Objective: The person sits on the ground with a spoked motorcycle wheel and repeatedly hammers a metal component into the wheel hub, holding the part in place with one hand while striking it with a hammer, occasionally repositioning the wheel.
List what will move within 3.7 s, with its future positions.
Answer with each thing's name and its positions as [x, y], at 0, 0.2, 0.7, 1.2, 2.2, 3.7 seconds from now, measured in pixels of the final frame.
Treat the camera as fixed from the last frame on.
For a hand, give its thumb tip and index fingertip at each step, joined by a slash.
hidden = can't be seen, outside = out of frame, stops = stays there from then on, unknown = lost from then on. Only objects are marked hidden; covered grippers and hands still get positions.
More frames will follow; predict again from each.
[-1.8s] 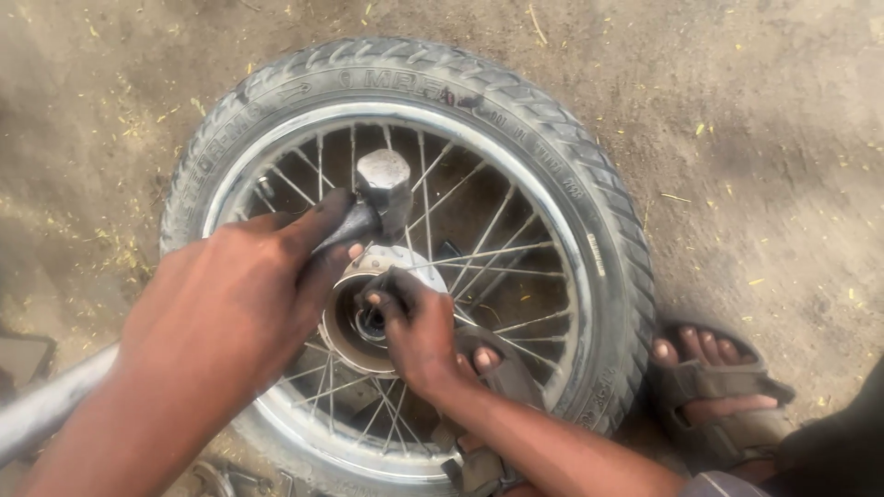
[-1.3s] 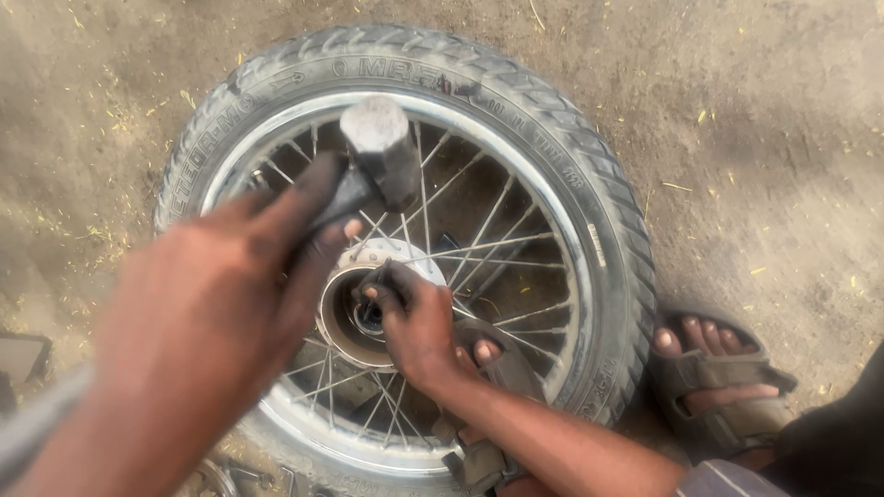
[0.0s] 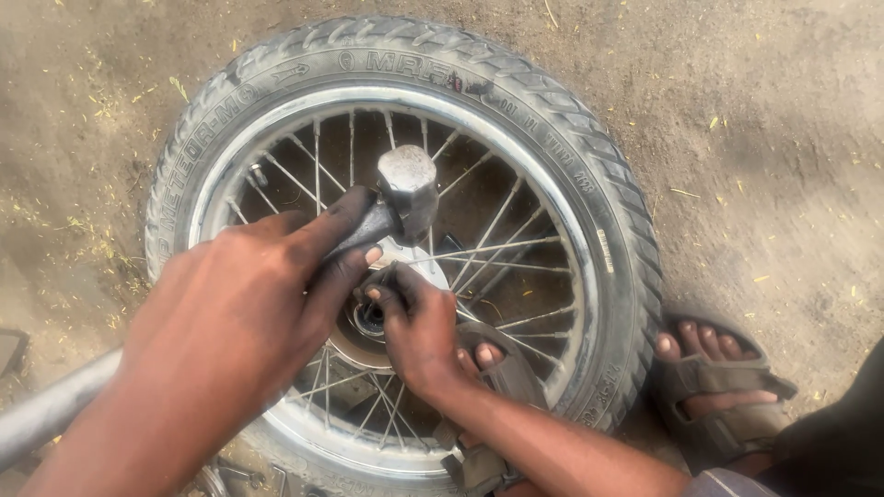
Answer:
steel hammer with metal handle: [387, 210] [383, 196] [325, 248] [385, 187] [118, 377] hidden
thin metal punch rod: [383, 273] [382, 272] [385, 274] [386, 276] [617, 0] hidden
left hand: [353, 251]/[356, 187] [343, 253]/[347, 186] [287, 303]/[284, 265] [327, 250]/[323, 202] [188, 381]/[150, 406] [513, 376]/[490, 368]
right hand: [380, 287]/[373, 278] [380, 287]/[372, 276] [383, 289]/[374, 275] [381, 288]/[378, 276] [587, 48]/[578, 32] [488, 171]/[499, 65]

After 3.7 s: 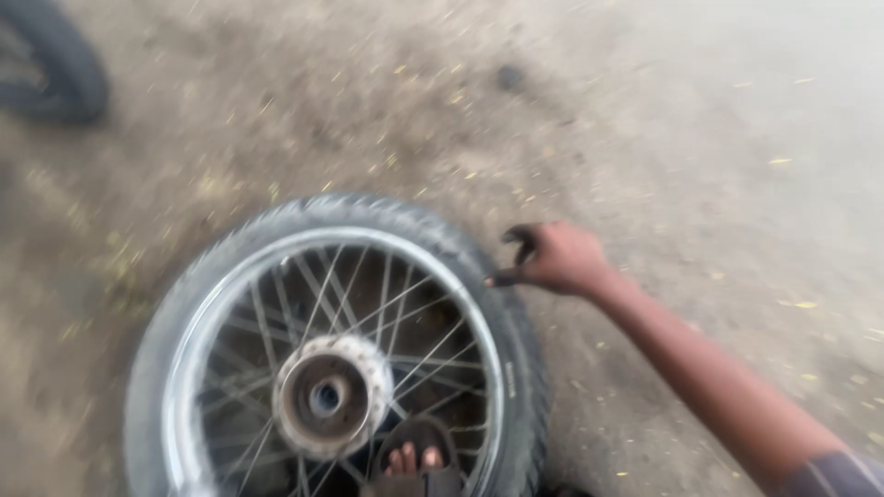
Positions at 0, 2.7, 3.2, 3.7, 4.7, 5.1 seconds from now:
steel hammer with metal handle: hidden hidden hidden [288, 431] [289, 415] [287, 406]
right hand: [490, 288]/[511, 239] [399, 334]/[388, 331] [403, 339]/[394, 336] [404, 341]/[391, 342] stops

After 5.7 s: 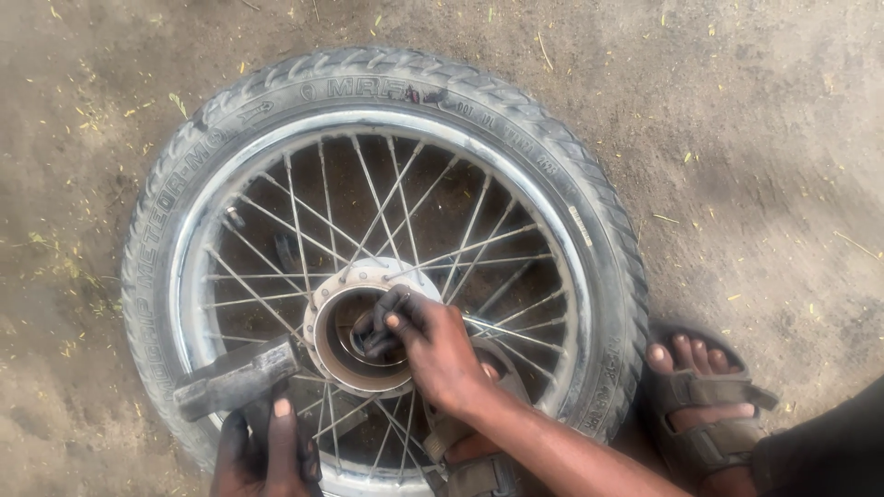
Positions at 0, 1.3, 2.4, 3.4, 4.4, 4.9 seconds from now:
steel hammer with metal handle: [249, 395] [364, 229] [380, 234] [347, 266] stops
left hand: [283, 406]/[273, 391] [337, 297]/[340, 250] [358, 286]/[357, 224] [327, 323]/[320, 256] [327, 333]/[320, 272] [333, 328]/[320, 263]
right hand: [384, 315]/[370, 318] [377, 324]/[367, 311] [379, 326]/[364, 329] [380, 317]/[368, 322] [376, 314]/[381, 297] [380, 315]/[385, 305]

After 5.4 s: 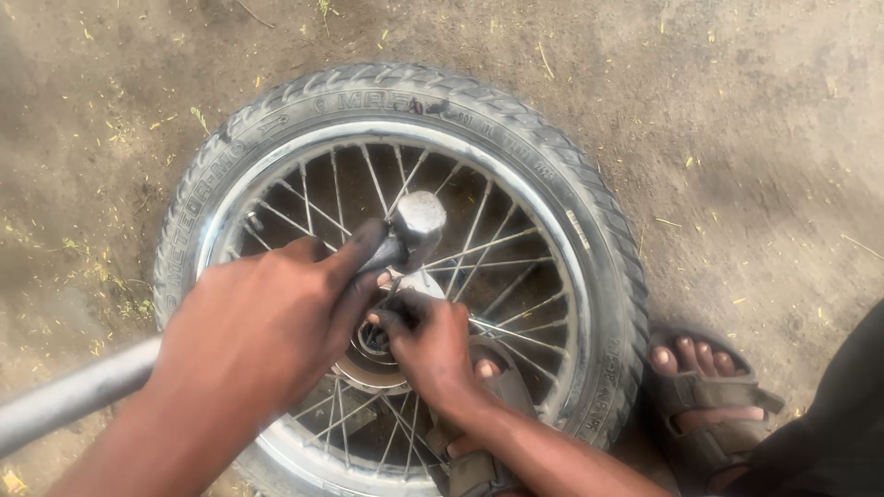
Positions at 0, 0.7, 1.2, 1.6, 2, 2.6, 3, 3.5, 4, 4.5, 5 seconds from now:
steel hammer with metal handle: [398, 244] [382, 184] [387, 243] [403, 224] [385, 228] [374, 239] [368, 238] [381, 233] [412, 239] [369, 249] [404, 211]
left hand: [370, 288]/[360, 239] [356, 245]/[350, 193] [360, 292]/[352, 242] [373, 283]/[364, 216] [336, 301]/[314, 289] [349, 285]/[348, 223] [348, 282]/[342, 223] [350, 281]/[350, 216] [373, 283]/[352, 265] [338, 310]/[330, 290] [353, 274]/[332, 260]

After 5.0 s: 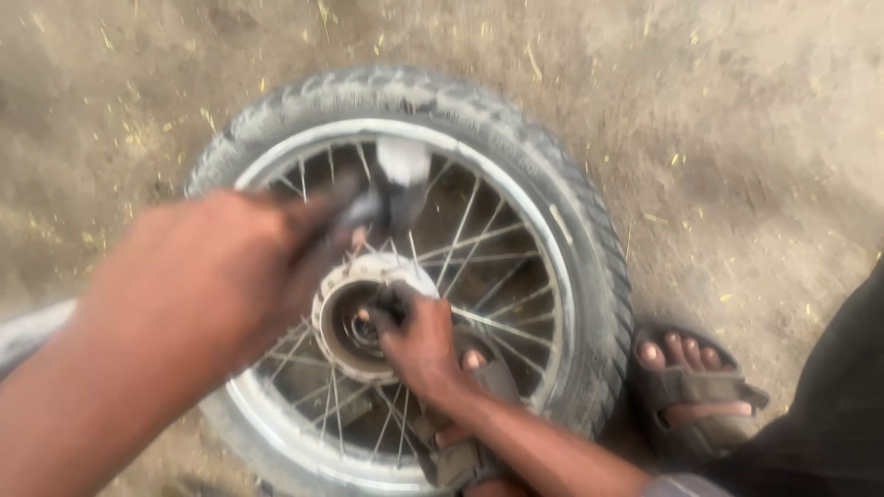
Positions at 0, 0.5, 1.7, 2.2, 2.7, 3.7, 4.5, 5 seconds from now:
steel hammer with metal handle: [378, 200] [337, 248] [322, 192] hidden hidden [428, 456] [394, 436] [370, 421]
thin metal punch rod: [377, 298] [380, 292] [384, 285] [558, 89] [478, 164] [349, 285] [392, 303] [392, 297]
spoked motorcycle wheel with tyre: [398, 293] [398, 293] [398, 293] [409, 327] [393, 320] [392, 301] stops
left hand: [327, 259]/[309, 247] [316, 291]/[317, 245] [304, 263]/[301, 205] unknown
right hand: [372, 313]/[378, 303] [369, 306]/[376, 299] [375, 299]/[379, 294] [508, 176]/[541, 112] [479, 186]/[497, 114] [341, 311]/[348, 309] [386, 319]/[376, 312] [387, 310]/[379, 305]

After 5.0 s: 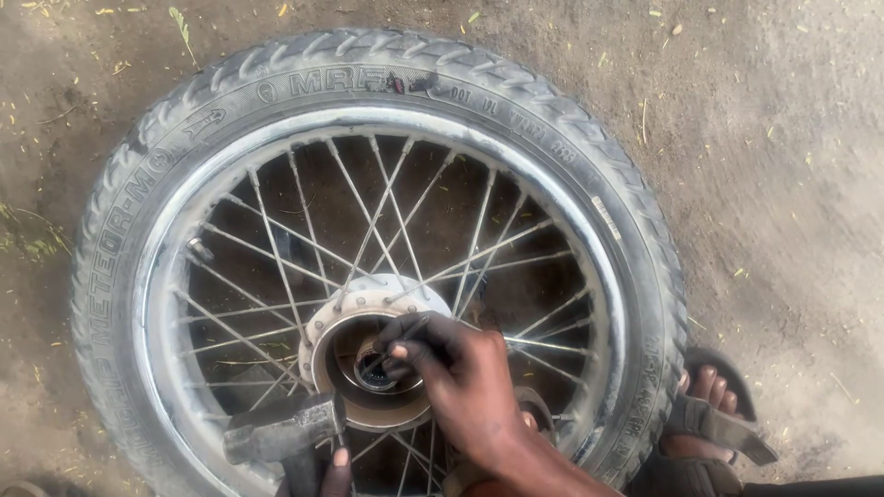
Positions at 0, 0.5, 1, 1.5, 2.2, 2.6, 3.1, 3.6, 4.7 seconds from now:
steel hammer with metal handle: [290, 442] [309, 435] [334, 427] [317, 433] [386, 284] [446, 277] [411, 222] [402, 302] [485, 268]
thin metal punch rod: [409, 335] [417, 318] [435, 331] [435, 334] [400, 333] [398, 335] [405, 330] [412, 319] [407, 331]
right hand: [401, 354]/[388, 342] [405, 336]/[399, 321] [421, 351]/[414, 330] [428, 352]/[418, 333] [410, 348]/[400, 327] [402, 350]/[392, 331] [398, 342]/[394, 331] [403, 339]/[407, 320] [406, 344]/[399, 331]

